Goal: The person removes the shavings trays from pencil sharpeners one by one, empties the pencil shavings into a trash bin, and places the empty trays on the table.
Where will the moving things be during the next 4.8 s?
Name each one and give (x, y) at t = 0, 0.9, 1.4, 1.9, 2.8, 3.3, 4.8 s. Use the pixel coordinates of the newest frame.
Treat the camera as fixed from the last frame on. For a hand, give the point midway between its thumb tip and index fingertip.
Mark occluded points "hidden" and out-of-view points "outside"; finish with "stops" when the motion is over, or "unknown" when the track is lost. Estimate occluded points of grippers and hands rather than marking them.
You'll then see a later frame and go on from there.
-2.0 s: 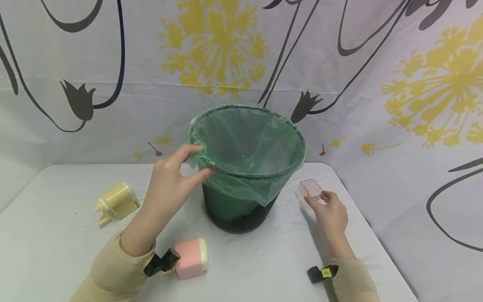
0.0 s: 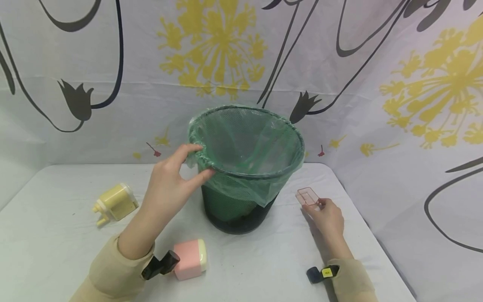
left hand: (212, 161) (198, 159) (178, 167) (164, 174) (137, 174) (127, 180) (123, 195)

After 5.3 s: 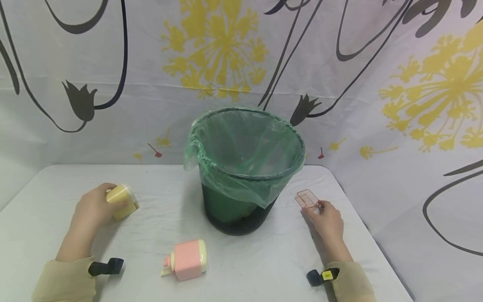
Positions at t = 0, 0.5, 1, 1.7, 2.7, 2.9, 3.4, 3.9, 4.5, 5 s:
yellow pencil sharpener: (122, 202) (123, 202) (126, 200) (130, 195) (140, 194) (142, 195) (149, 200) (150, 203) (160, 207) (163, 215)
clear yellow shavings tray: hidden hidden hidden (144, 199) (155, 199) (157, 200) (164, 203) (170, 205) (177, 211) (184, 216)
left hand: (125, 196) (127, 196) (132, 193) (136, 188) (144, 187) (146, 187) (152, 191) (155, 195) (161, 203) (168, 213)
right hand: (317, 206) (317, 206) (317, 206) (318, 205) (322, 192) (322, 190) (323, 188) (323, 188) (321, 194) (305, 207)

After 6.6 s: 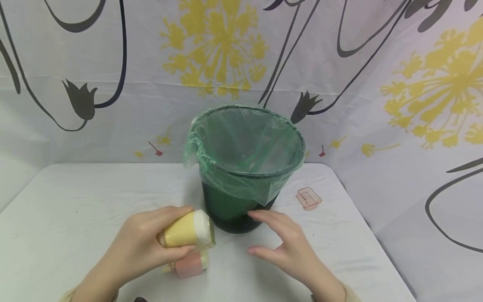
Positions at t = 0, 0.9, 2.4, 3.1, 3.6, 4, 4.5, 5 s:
yellow pencil sharpener: (186, 230) (192, 235) (201, 246) (202, 249) stops
clear yellow shavings tray: (211, 233) (216, 238) (226, 247) (228, 249) stops
left hand: (199, 230) (204, 234) (214, 245) (214, 247) stops
right hand: (254, 232) (230, 238) (225, 250) (226, 252) stops

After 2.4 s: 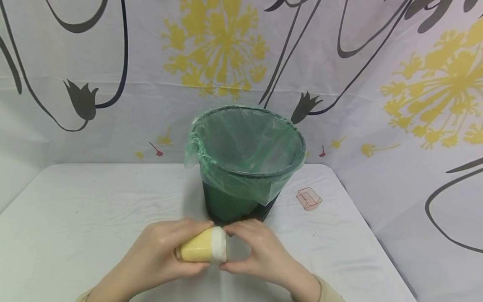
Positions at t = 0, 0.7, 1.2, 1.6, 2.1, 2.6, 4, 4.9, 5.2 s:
yellow pencil sharpener: (202, 246) (203, 248) (204, 249) (204, 249) (203, 249) (203, 250) (200, 249) (184, 236) (175, 230)
clear yellow shavings tray: (227, 247) (229, 249) (230, 250) (229, 249) (229, 249) (230, 250) (229, 250) (227, 238) (228, 236)
left hand: (215, 245) (215, 247) (214, 248) (215, 248) (215, 248) (214, 249) (213, 248) (197, 237) (189, 232)
right hand: (225, 250) (227, 252) (228, 253) (228, 253) (227, 252) (228, 254) (230, 253) (241, 241) (242, 238)

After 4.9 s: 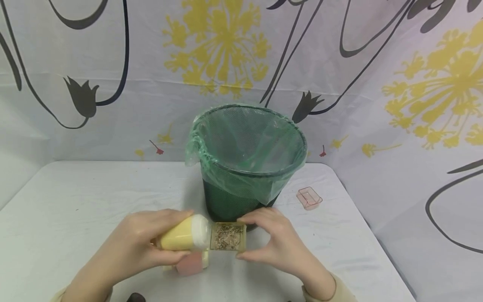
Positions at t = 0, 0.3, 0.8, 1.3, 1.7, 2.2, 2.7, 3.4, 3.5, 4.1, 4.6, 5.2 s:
yellow pencil sharpener: (185, 234) (175, 228) (168, 218) (166, 213) (165, 210) (166, 207) (165, 207) (165, 209) (166, 210) (166, 212) stops
clear yellow shavings tray: (228, 237) (229, 235) (234, 230) (239, 226) (244, 224) (251, 223) (259, 221) (274, 213) (276, 212) (278, 210) (279, 209) (281, 207)
left hand: (198, 236) (190, 231) (180, 219) (178, 214) (177, 210) (175, 207) (174, 206) (173, 207) (173, 207) (173, 209) (175, 212) (174, 215)
right hand: (241, 240) (242, 237) (248, 233) (254, 230) (258, 228) (265, 228) (275, 225) (290, 217) (291, 217) (293, 215) (294, 214) (296, 212)

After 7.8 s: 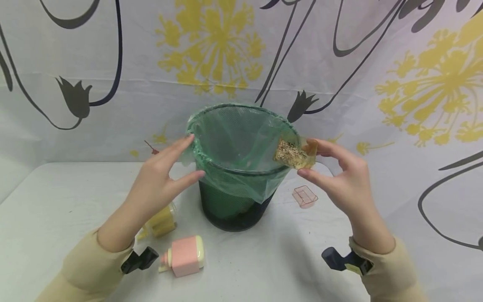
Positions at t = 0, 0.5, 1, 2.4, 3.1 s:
clear yellow shavings tray: (295, 154) (291, 137) (285, 126) (278, 115) (277, 116)
right hand: (308, 158) (305, 143) (298, 131) (287, 116) (288, 117)

